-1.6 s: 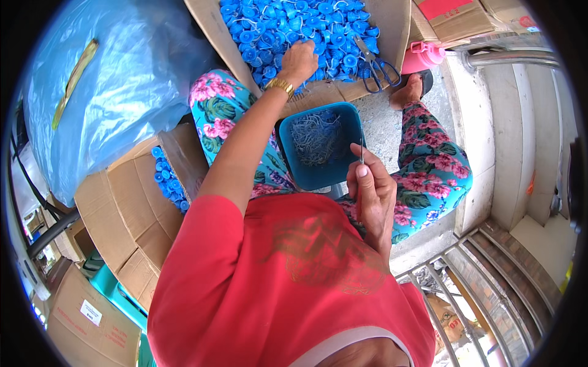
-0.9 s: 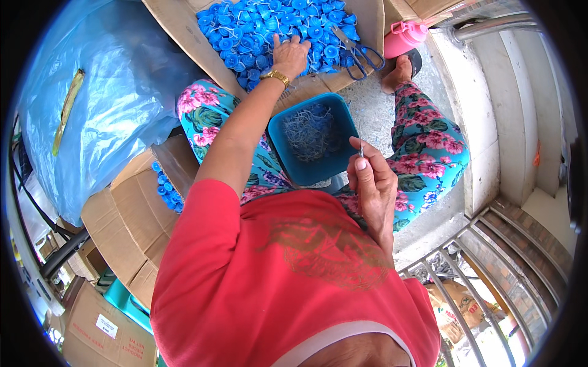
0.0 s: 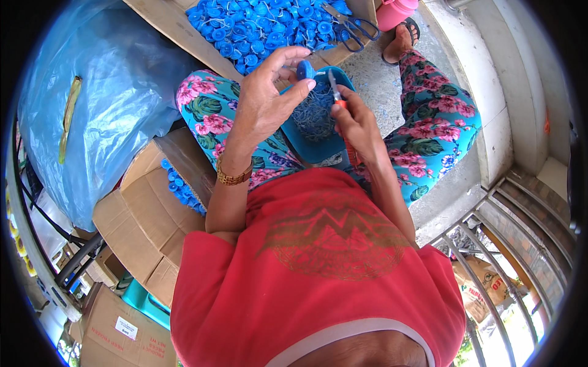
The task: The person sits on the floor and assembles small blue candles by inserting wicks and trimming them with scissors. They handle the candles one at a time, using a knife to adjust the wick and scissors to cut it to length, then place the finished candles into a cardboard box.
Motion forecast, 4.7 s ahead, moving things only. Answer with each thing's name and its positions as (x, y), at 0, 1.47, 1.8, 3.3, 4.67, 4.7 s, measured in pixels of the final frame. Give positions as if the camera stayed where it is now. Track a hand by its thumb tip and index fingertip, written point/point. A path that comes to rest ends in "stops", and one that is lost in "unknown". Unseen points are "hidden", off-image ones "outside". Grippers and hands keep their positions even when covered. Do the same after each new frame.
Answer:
orange-handled knife: (343, 115) (318, 41) stops
dark blue-handled scissors: (348, 25) (357, 51) (331, 135) (352, 159) (373, 122) (375, 120)
small blue candle: (305, 71) (276, 80) (310, 99) (319, 108) hidden hidden
left hand: (313, 83)/(308, 54) (268, 75)/(275, 67) (308, 91)/(315, 85) (321, 101)/(337, 104) (293, 55)/(287, 48) (295, 54)/(290, 47)
right hand: (334, 107)/(339, 89) (364, 46)/(358, 42) (349, 150)/(324, 134) (343, 170)/(347, 190) (362, 130)/(353, 150) (363, 130)/(353, 149)

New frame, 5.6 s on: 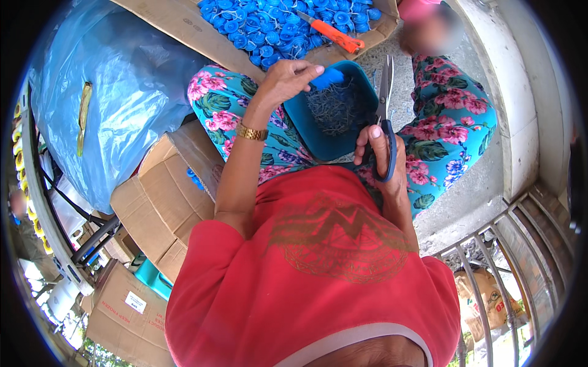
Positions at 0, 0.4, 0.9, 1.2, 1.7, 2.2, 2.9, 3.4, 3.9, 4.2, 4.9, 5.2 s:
orange-handled knife: (332, 33) (332, 33) (332, 33) (332, 33) (332, 33) (332, 33) (345, 17) (343, 108) (342, 109) (342, 122) (362, 149) (360, 159)
dark blue-handled scissors: (384, 122) (382, 118) (367, 140) (360, 154) (346, 101) (286, 37) stops
small blue candle: hidden hidden (332, 54) (333, 56) (290, 63) (288, 70) (278, 69) (299, 88) (307, 95) (300, 109) (304, 85) (315, 81)
left hand: (316, 71)/(314, 75) (294, 50)/(281, 42) (315, 56)/(328, 39) (312, 56)/(340, 32) (286, 59)/(293, 51) (283, 74)/(295, 57) (270, 73)/(277, 45) (284, 84)/(310, 58) (295, 94)/(318, 69) (290, 110)/(317, 74) (293, 89)/(316, 65) (313, 88)/(308, 71)
right hand: (376, 124)/(360, 144) (367, 126)/(358, 144) (353, 148)/(349, 158) (345, 163)/(348, 169) (336, 112)/(364, 120) (297, 42)/(311, 30) (336, 13)/outside (332, 107)/(324, 75) (331, 109)/(328, 79) (329, 121)/(327, 89) (363, 140)/(348, 87) (367, 137)/(339, 104)

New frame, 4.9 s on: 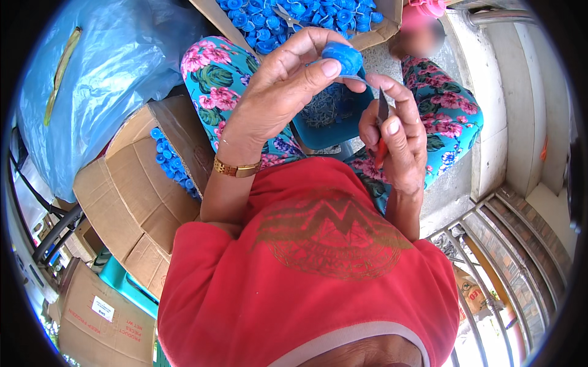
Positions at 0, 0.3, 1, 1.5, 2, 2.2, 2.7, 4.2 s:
orange-handled knife: (382, 130) (376, 141) (385, 145) (383, 137) (393, 141) (388, 137) (399, 129) (381, 154)
small blue candle: (342, 61) (348, 60) (364, 74) (358, 77) (358, 83) (358, 82) (355, 92) (174, 131)
left hand: (334, 61)/(353, 45) (346, 65)/(341, 50) (368, 102)/(356, 56) (366, 104)/(357, 45) (368, 110)/(364, 60) (364, 108)/(363, 57) (372, 101)/(377, 76) (194, 101)/(190, 97)
right hand: (397, 118)/(375, 73) (396, 117)/(361, 87) (409, 122)/(378, 81) (401, 117)/(382, 78) (416, 117)/(381, 75) (406, 111)/(378, 77) (376, 111)/(378, 77) (401, 126)/(373, 109)

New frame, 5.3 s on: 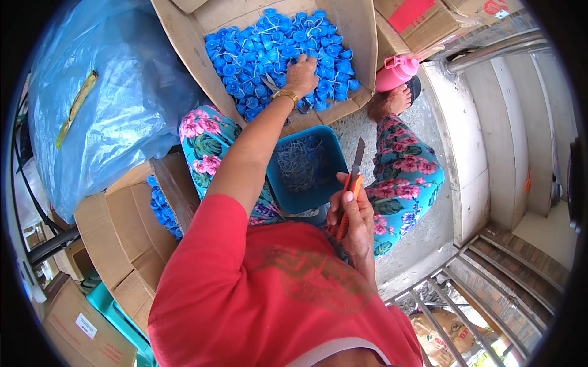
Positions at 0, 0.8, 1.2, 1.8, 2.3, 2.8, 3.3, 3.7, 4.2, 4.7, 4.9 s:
orange-handled knife: (352, 188) (363, 217) (358, 248) (348, 252) (340, 227) (338, 214) (354, 207) (360, 201) (359, 198) (406, 181) (403, 186)
small blue candle: hidden (340, 168) (332, 191) (318, 221) (314, 193) (305, 208) (300, 207) (303, 192) (309, 186) (302, 186) (291, 173)
left hand: (313, 77)/(311, 65) (329, 185)/(358, 146) (325, 218)/(341, 154) (312, 244)/(323, 186) (310, 217)/(321, 161) (303, 201)/(326, 173) (300, 192)/(324, 161) (320, 209)/(337, 155) (326, 195)/(331, 145) (330, 200)/(318, 149) (317, 185)/(309, 139)
right hand: (350, 191)/(340, 177) (352, 219)/(359, 185) (366, 245)/(345, 203) (373, 244)/(341, 198) (359, 214)/(330, 176) (336, 214)/(327, 179) (339, 203)/(324, 175) (350, 197)/(324, 175) (344, 194)/(330, 169) (396, 175)/(405, 147) (397, 178)/(404, 152)

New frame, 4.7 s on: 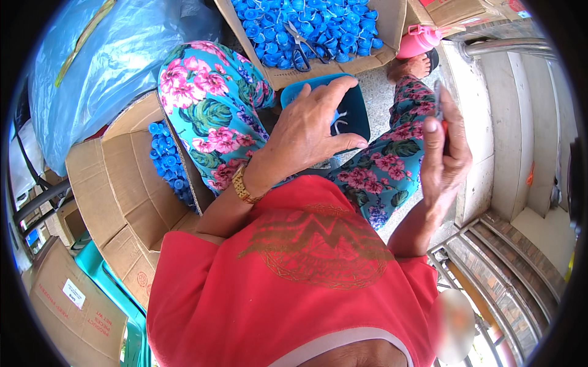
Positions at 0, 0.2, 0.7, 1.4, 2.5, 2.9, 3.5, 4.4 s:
orange-handled knife: (442, 124) (438, 129) (406, 145) (394, 166) (350, 92) (303, 34) (284, 15) outside
small blue candle: (334, 117) (325, 100) (327, 105) (156, 147) hidden hidden hidden hidden
left hand: (360, 138)/(356, 80) (354, 114)/(346, 69) (347, 109)/(353, 80) (161, 147)/(152, 140) (108, 235)/(105, 228) (159, 253)/(155, 249) (194, 247)/(190, 249) (231, 202)/(232, 202)
right hand: (433, 116)/(441, 91) (434, 118)/(439, 98) (406, 128)/(399, 107) (395, 151)/(388, 119) (335, 79)/(341, 72) (279, 27)/(286, 23) (263, 10)/(265, 11) outside

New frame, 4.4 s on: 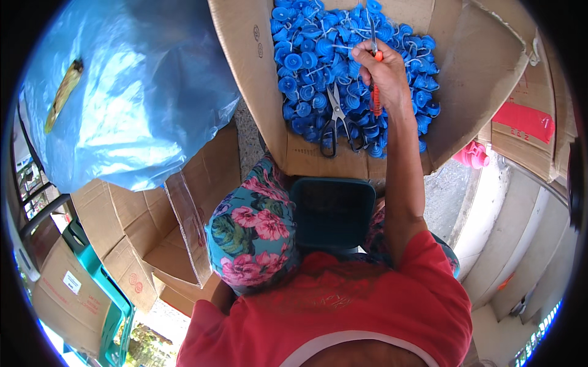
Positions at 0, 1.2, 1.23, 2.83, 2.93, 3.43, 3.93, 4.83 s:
orange-handled knife: (377, 69) (379, 276) (380, 270) (332, 342) (333, 349) (371, 327) (362, 338) (343, 338)
small blue candle: hidden (346, 268) (351, 263) (303, 329) (295, 325) (316, 331) (307, 346) (312, 344)
left hand: (226, 232)/(226, 227) (242, 215)/(243, 210) (249, 209)/(250, 205) (294, 326)/(291, 324) (304, 328)/(306, 324) (312, 354)/(326, 350) (302, 356)/(334, 338) (314, 356)/(349, 334)
right hand: (353, 49)/(355, 53) (359, 266)/(359, 265) (359, 260)/(359, 259) (317, 337)/(320, 332) (319, 345)/(322, 341) (367, 321)/(368, 317) (368, 346)/(368, 314) (353, 337)/(337, 321)

